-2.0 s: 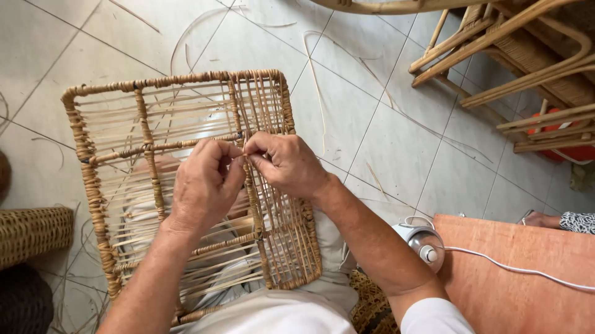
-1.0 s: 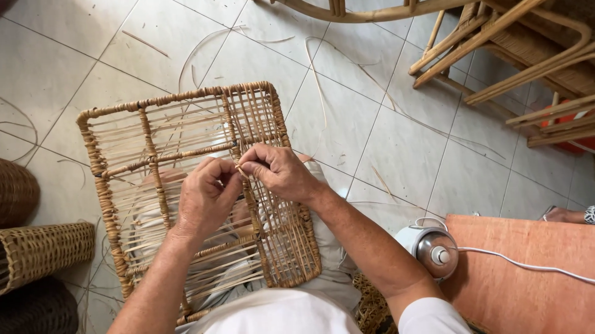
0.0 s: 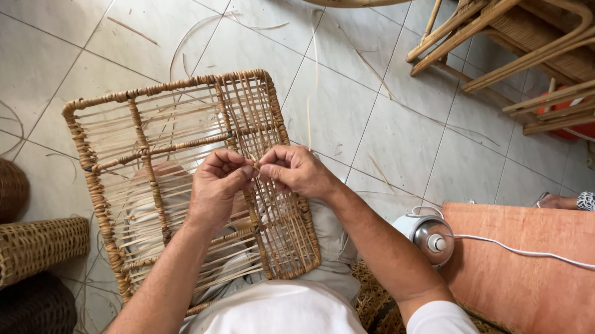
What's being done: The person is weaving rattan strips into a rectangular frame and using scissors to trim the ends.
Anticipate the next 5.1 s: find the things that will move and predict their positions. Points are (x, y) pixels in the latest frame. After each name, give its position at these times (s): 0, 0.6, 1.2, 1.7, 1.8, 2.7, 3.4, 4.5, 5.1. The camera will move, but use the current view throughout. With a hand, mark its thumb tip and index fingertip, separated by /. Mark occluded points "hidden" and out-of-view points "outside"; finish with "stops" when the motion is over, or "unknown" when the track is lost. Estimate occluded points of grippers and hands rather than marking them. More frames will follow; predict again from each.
long thin rattan strip: (257, 166) (255, 166) (264, 165) (272, 172) (278, 166) (258, 124) (259, 128) (261, 134) (259, 145)
left hand: (248, 169)/(239, 159) (253, 174)/(250, 162) (250, 172)/(249, 156) (261, 171)/(260, 163) (262, 166)/(262, 160) (253, 132)/(256, 127) (258, 130)/(257, 132) (256, 138)/(257, 140) (250, 157)/(253, 156)
right hand: (263, 167)/(261, 169) (257, 164)/(256, 169) (272, 168)/(270, 170) (278, 176)/(277, 179) (290, 168)/(286, 171) (268, 123)/(265, 129) (265, 127)/(266, 129) (267, 131)/(266, 136) (264, 142)/(262, 143)

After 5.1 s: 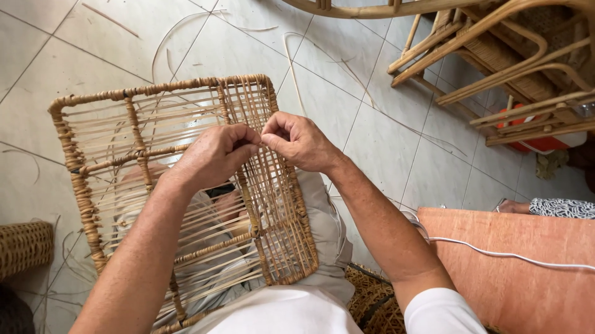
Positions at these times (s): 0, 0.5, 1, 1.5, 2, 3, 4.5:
rectangular woven rattan frame: (188, 197) (181, 194) (182, 194) (182, 197) (183, 193) (186, 198) (215, 168)
long thin rattan strip: (261, 141) (259, 144) (262, 149) (260, 154) (251, 156) (252, 171) (242, 174)
left hand: (252, 152)/(254, 151) (250, 148)/(252, 150) (255, 154)/(255, 153) (254, 162)/(251, 146) (247, 165)/(245, 168) (248, 174)/(249, 170) (236, 179)/(237, 169)
right hand: (266, 138)/(264, 139) (265, 146)/(263, 151) (267, 152)/(264, 150) (265, 147)/(264, 153) (261, 153)/(260, 157) (257, 174)/(255, 172) outside

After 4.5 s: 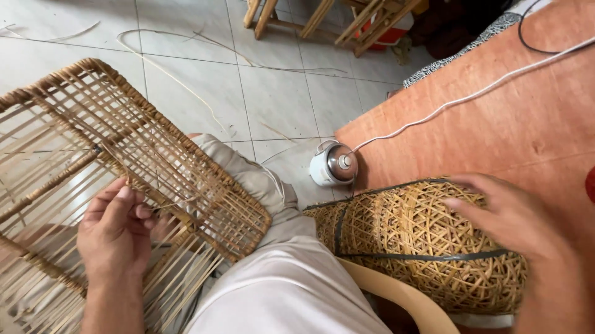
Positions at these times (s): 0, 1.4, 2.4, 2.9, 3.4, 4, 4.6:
rectangular woven rattan frame: (93, 190) (98, 228) (108, 230) (104, 214) (117, 211) (99, 227) (92, 259)
long thin rattan strip: (128, 182) (133, 178) (126, 171) (85, 173) (93, 180) (122, 179) (104, 206)
left hand: (124, 190)/(120, 181) (126, 178)/(125, 172) (119, 174)/(120, 168) (81, 172)/(80, 162) (84, 175)/(76, 156) (110, 179)/(111, 171) (99, 213)/(81, 190)
right hand: (452, 204)/(454, 178) (497, 258)/(514, 244) (247, 328)/(212, 298) (246, 332)/(215, 310) (507, 210)/(526, 201) (305, 199)/(300, 163) (259, 170)/(248, 170)

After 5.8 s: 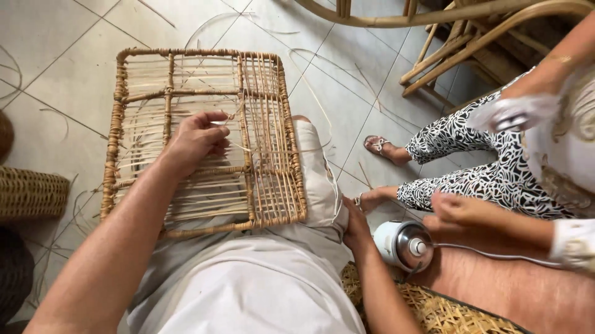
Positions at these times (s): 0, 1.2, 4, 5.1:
long thin rattan strip: (228, 130) (239, 133) (237, 119) (234, 120)
left hand: (225, 132)/(222, 117) (239, 143)/(241, 128) (233, 121)/(237, 119) (232, 120)/(238, 115)
right hand: (343, 198)/(338, 195) (237, 117)/(249, 128) (292, 234)/(290, 240) (292, 235)/(277, 226)

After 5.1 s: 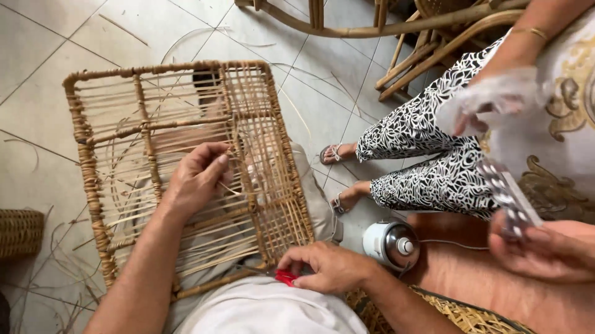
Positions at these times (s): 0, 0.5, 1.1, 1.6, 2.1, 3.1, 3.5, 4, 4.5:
long thin rattan strip: (227, 158) (217, 153) (210, 134) (219, 134) (219, 128) (223, 133) (221, 132) (216, 134) (215, 138)
red-handled scissors: (279, 275) (297, 170) (253, 155) (242, 144) (242, 141) (242, 149) (240, 134) (236, 137) (253, 163)
left hand: (225, 159)/(230, 151) (213, 156)/(213, 139) (203, 135)/(193, 113) (213, 142)/(211, 129) (217, 139)/(225, 114) (218, 140)/(230, 124) (212, 150)/(225, 133) (211, 140)/(227, 119) (214, 145)/(230, 123)
right hand: (301, 284)/(284, 273) (300, 192)/(292, 177) (267, 154)/(257, 160) (255, 143)/(243, 149) (256, 138)/(241, 139) (256, 150)/(240, 149) (262, 124)/(230, 142) (252, 138)/(229, 143) (255, 162)/(251, 162)

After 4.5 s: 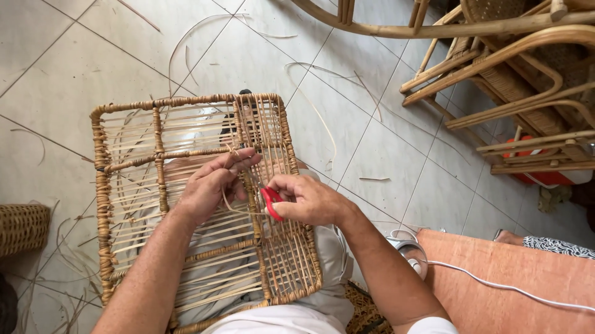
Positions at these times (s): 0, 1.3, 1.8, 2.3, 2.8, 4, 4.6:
rectangular woven rattan frame: (205, 210) (202, 211) (206, 209) (207, 200) (208, 199) (211, 234) (211, 234)
long thin rattan strip: (232, 167) (237, 171) (239, 171) (245, 155) (273, 157) (258, 194) (250, 224)
red-handled scissors: (270, 199) (286, 267) (275, 278) (276, 265) stops
left hand: (229, 176)/(248, 150) (235, 176)/(250, 150) (239, 172)/(252, 153) (240, 155)/(243, 146) (243, 154)/(255, 147) (245, 189)/(244, 182) (216, 224)/(212, 217)
right hand: (274, 207)/(268, 201) (304, 276)/(292, 267) (291, 272)/(280, 269) (283, 169)/(284, 153) (291, 163)/(296, 157) (268, 240)/(260, 208) (275, 263)/(268, 258)

